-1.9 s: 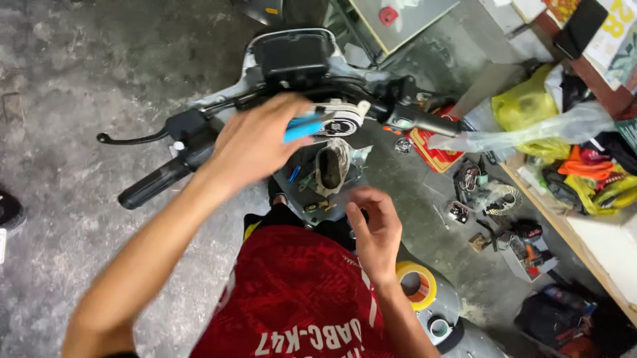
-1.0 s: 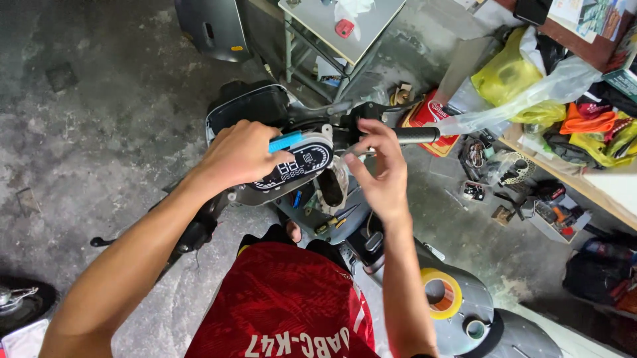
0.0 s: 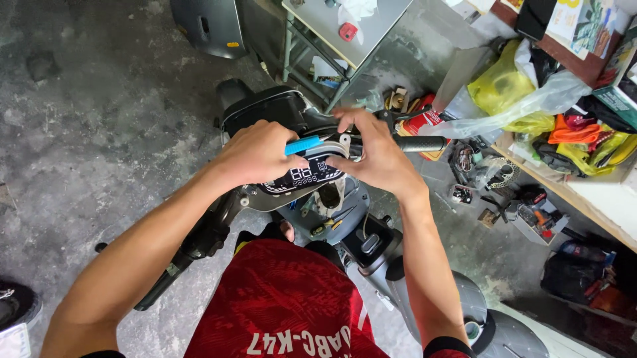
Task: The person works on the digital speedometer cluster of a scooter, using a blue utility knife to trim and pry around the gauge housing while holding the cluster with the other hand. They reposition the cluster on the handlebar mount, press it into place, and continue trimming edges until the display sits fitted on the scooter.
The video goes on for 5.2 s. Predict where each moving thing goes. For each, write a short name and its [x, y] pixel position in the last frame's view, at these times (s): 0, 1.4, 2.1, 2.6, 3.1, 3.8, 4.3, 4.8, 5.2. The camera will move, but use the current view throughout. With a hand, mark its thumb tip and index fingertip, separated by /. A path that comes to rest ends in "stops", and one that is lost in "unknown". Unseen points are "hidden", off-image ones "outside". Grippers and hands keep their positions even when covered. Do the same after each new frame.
blue utility knife: [302, 145] [335, 119] [334, 122] [333, 120] [341, 148] [344, 147] [346, 146] [171, 147] [114, 276]
digital speedometer cluster: [302, 171] [307, 174] [307, 173] [305, 172] [309, 168] [313, 168] [315, 168] [298, 167] [284, 161]
black scooter handlebar assembly: [279, 139] [285, 137] [285, 135] [283, 135] [286, 134] [283, 142] [282, 145] [267, 148] [226, 156]
left hand: [306, 164]/[288, 156] [339, 141]/[327, 138] [335, 144]/[325, 143] [336, 146]/[324, 143] [331, 152]/[334, 142] [337, 151]/[335, 141] [331, 155]/[329, 146] [192, 160]/[178, 145] [132, 281]/[123, 261]
right hand: [331, 164]/[342, 128] [334, 162]/[334, 145] [333, 167]/[338, 147] [331, 167]/[336, 148] [332, 165]/[336, 151] [334, 165]/[349, 130] [334, 159]/[349, 125] [325, 154]/[329, 136] [311, 148]/[315, 133]

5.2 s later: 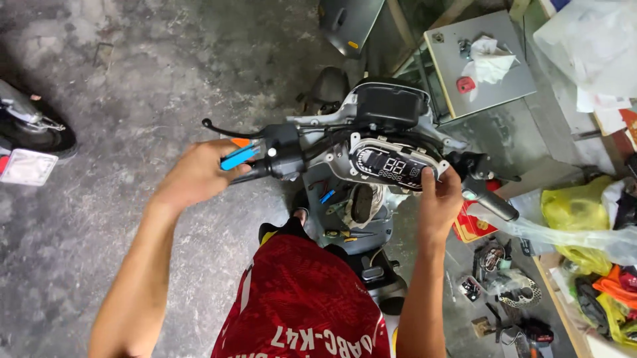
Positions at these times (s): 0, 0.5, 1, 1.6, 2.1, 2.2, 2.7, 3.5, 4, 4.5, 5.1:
blue utility knife: [237, 157] [239, 168] [364, 205] [373, 193] [371, 193] [369, 191] [370, 187] [371, 177] [376, 192] [381, 190] [381, 201]
digital speedometer cluster: [395, 166] [405, 151] [398, 150] [399, 144] [398, 141] [397, 141] [399, 141] [401, 138] [402, 136] [400, 142] [399, 149]
black scooter handlebar assembly: [378, 131] [386, 118] [390, 104] stops
left hand: [246, 170]/[248, 152] [254, 171]/[247, 160] [390, 194]/[380, 192] [400, 178]/[390, 184] [397, 177]/[389, 182] [393, 177]/[390, 181] [389, 174]/[393, 179] [394, 171]/[396, 168] [392, 184]/[401, 169] [398, 170]/[398, 174] [396, 185]/[397, 177]
right hand: [429, 171]/[437, 163] [442, 161]/[438, 161] [433, 165]/[438, 146] [416, 170]/[435, 141] [410, 172]/[434, 141] [411, 171]/[433, 141] [420, 166]/[429, 144] [428, 161]/[426, 145] [423, 162]/[429, 139] [415, 173]/[433, 142] [415, 176]/[449, 139]

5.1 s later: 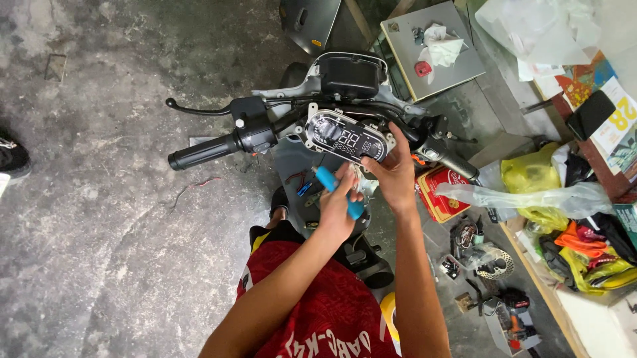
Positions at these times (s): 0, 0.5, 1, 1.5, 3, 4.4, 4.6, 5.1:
blue utility knife: [336, 190] [349, 247] [372, 290] [394, 339] [259, 233] [173, 235] [166, 239] [168, 233]
digital speedometer cluster: [348, 138] [343, 151] stops
black scooter handlebar assembly: [345, 104] [345, 104] [345, 104] [345, 104] [345, 104] [318, 115] [306, 122] [297, 111]
black electrical tape roll: hidden outside outside outside [282, 198] [201, 209] [191, 217] [194, 213]
short strip of black tape: hidden hidden hidden hidden [303, 187] [187, 176] [173, 187] [173, 184]
left hand: [348, 172]/[349, 165] [349, 255]/[350, 247] [365, 299]/[364, 303] outside/[393, 356] [285, 221]/[277, 206] [200, 218]/[201, 214] [187, 222]/[187, 219] [189, 221]/[190, 216]
right hand: [363, 160]/[389, 123] [395, 216]/[421, 203] outside outside [309, 181]/[313, 170] [170, 156]/[174, 152] [156, 168]/[158, 163] [158, 170]/[149, 152]

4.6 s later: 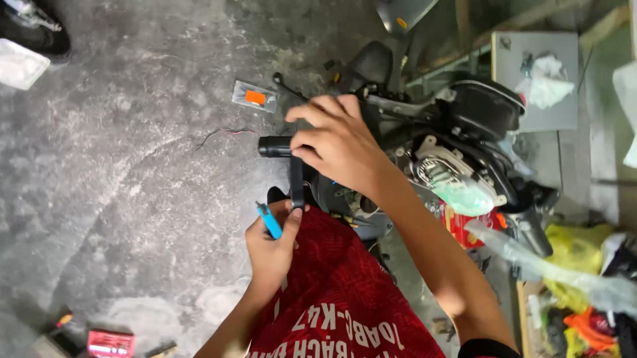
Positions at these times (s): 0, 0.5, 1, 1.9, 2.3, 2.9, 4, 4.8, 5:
blue utility knife: [270, 221] [272, 214] [278, 215] [271, 185] [275, 183] [247, 182] [449, 212] [496, 267] [490, 270]
black scooter handlebar assembly: [463, 142] [534, 129] stops
black electrical tape roll: [297, 202] [298, 197] [306, 194] [308, 198] [307, 199] [320, 207] outside outside outside
short strip of black tape: [296, 171] [295, 166] [302, 161] [306, 162] [304, 161] [313, 156] [441, 181] [468, 257] [472, 251]
left hand: [295, 210]/[293, 204] [297, 209]/[296, 201] [304, 212]/[300, 206] [264, 204]/[262, 189] [268, 199]/[265, 185] [251, 199]/[231, 197] [461, 213]/[457, 212] [510, 274]/[503, 269] [508, 276]/[502, 269]
right hand: [296, 154]/[300, 149] [291, 152]/[293, 133] [307, 179]/[300, 171] [306, 178]/[303, 176] [304, 179]/[300, 176] [323, 193]/[318, 186] outside [532, 346]/[535, 340] [582, 300]/[598, 294]

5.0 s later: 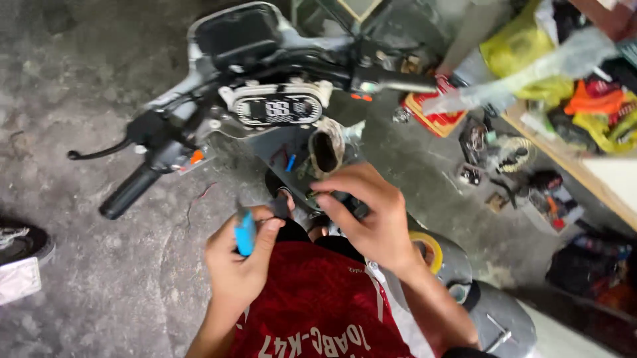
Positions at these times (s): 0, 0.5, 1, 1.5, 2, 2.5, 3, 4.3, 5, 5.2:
blue utility knife: [245, 232] [231, 205] [237, 174] [228, 123] [238, 117] [240, 128] [227, 125] [235, 122] [236, 117] [235, 115]
short strip of black tape: [280, 208] [267, 190] [273, 170] [260, 115] [269, 106] [266, 116] [264, 113] [266, 112] [267, 108] [267, 106]
left hand: [271, 221]/[268, 217] [252, 196]/[249, 194] [257, 165]/[256, 170] [243, 118]/[248, 132] [248, 115]/[248, 132] [251, 125]/[252, 135] [242, 121]/[247, 131] [247, 119]/[252, 137] [246, 108]/[249, 122] [247, 104]/[251, 112]
right hand: [326, 193]/[327, 180] [263, 178]/[263, 168] [261, 156]/[259, 141] [250, 106]/[249, 100] [266, 97]/[268, 93] [258, 104]/[257, 102] [259, 108]/[260, 106] [271, 111]/[262, 109] [258, 100]/[259, 94] [257, 97]/[255, 87]

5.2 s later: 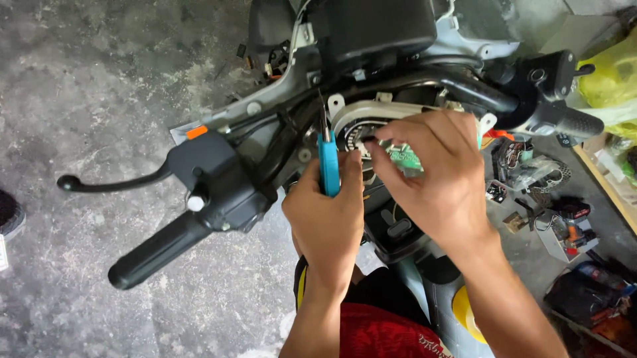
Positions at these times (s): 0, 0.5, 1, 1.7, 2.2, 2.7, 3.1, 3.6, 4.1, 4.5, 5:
blue utility knife: [328, 164] [330, 166] [330, 168] [330, 174] [328, 177] [315, 216] [339, 262] [303, 333] outside outside outside
short strip of black tape: [364, 143] [366, 142] [365, 149] [367, 157] [366, 158] [363, 188] [388, 238] [554, 296] outside outside outside
left hand: [356, 154]/[351, 160] [356, 152]/[353, 176] [354, 156]/[347, 172] [358, 166]/[351, 182] [357, 169]/[351, 174] [357, 208]/[354, 206] [379, 252]/[376, 250] [321, 345]/[306, 303] outside outside outside
right hand: [376, 147]/[387, 137] [389, 144]/[386, 127] [401, 150]/[387, 136] [391, 162]/[386, 141] [396, 160]/[387, 139] [409, 187]/[406, 173] [401, 244]/[399, 232] [479, 357]/[547, 299] outside outside outside

